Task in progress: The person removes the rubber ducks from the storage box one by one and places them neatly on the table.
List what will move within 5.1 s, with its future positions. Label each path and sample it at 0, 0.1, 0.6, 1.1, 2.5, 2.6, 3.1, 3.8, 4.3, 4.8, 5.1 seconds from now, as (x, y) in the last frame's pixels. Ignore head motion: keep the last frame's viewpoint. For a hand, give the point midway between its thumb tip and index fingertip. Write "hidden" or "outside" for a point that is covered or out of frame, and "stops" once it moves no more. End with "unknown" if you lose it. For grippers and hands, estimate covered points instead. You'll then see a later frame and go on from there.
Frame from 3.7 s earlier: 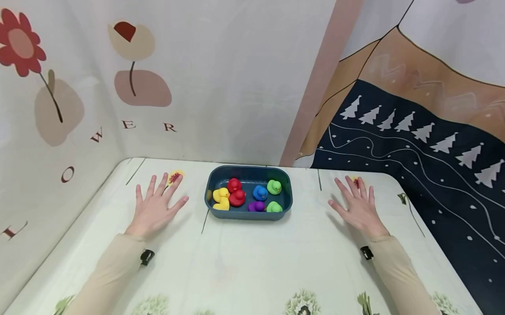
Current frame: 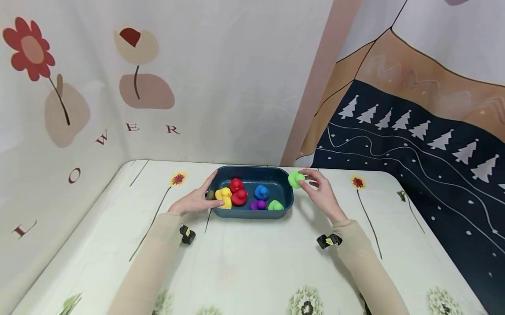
green rubber duck: (296, 179) (299, 181) (311, 180) (313, 184) (311, 188) stops
right hand: (294, 177) (297, 177) (307, 176) (308, 181) (296, 183) (293, 183) (278, 189) (267, 196) (256, 201) stops

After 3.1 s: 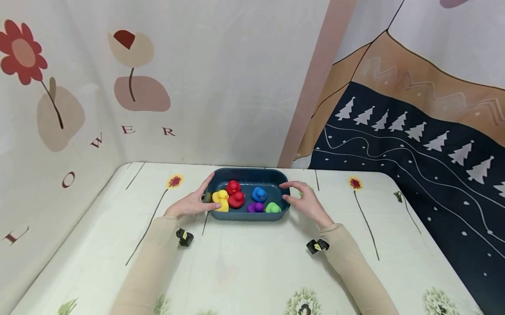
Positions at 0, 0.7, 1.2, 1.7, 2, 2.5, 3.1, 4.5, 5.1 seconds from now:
purple rubber duck: (256, 207) (256, 207) (256, 207) (255, 207) (255, 207) (255, 206) (258, 201) (293, 197) (305, 197)
right hand: (275, 191) (264, 198) (253, 203) (252, 205) (251, 205) (251, 204) (254, 198) (290, 195) (303, 195)

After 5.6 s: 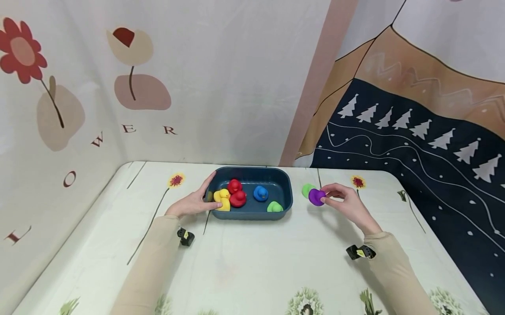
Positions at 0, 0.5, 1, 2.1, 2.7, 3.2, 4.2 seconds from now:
purple rubber duck: (316, 197) (324, 199) (326, 198) (326, 192) stops
right hand: (315, 195) (323, 197) (326, 195) (324, 190) (325, 187) (316, 188) (286, 189)

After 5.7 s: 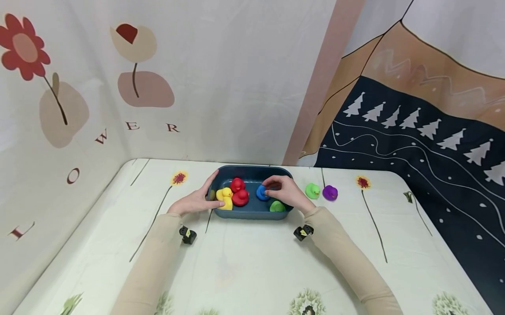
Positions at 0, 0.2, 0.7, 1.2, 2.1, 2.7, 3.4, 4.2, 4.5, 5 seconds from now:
blue rubber duck: (262, 192) (262, 193) (261, 194) (259, 192) (264, 193) (277, 193) (295, 197) (322, 198) (332, 194) (342, 192)
right hand: (257, 189) (255, 188) (253, 190) (251, 189) (258, 189) (272, 190) (291, 192) (318, 195) (329, 190) (339, 187)

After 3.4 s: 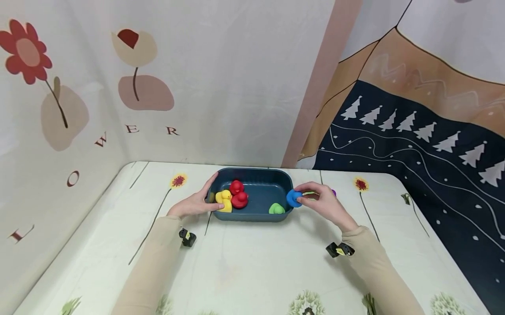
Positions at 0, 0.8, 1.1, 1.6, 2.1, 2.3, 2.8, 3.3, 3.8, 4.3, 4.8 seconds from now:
blue rubber duck: (294, 199) (321, 200) (330, 196) (340, 193) (346, 193) stops
right hand: (290, 194) (317, 197) (327, 192) (338, 189) (344, 189) (345, 190) (344, 192) (342, 193) (344, 189) (328, 191) (310, 195)

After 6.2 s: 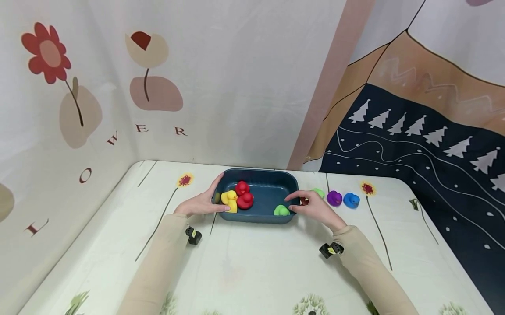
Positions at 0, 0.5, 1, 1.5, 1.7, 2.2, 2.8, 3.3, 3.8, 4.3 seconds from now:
green rubber duck: (282, 211) (282, 211) (280, 211) (280, 210) (280, 209) (287, 204) (288, 197) (296, 196) (311, 197) (321, 198)
right hand: (282, 205) (277, 208) (274, 211) (274, 209) (275, 208) (282, 200) (284, 194) (293, 193) (306, 196) (317, 196)

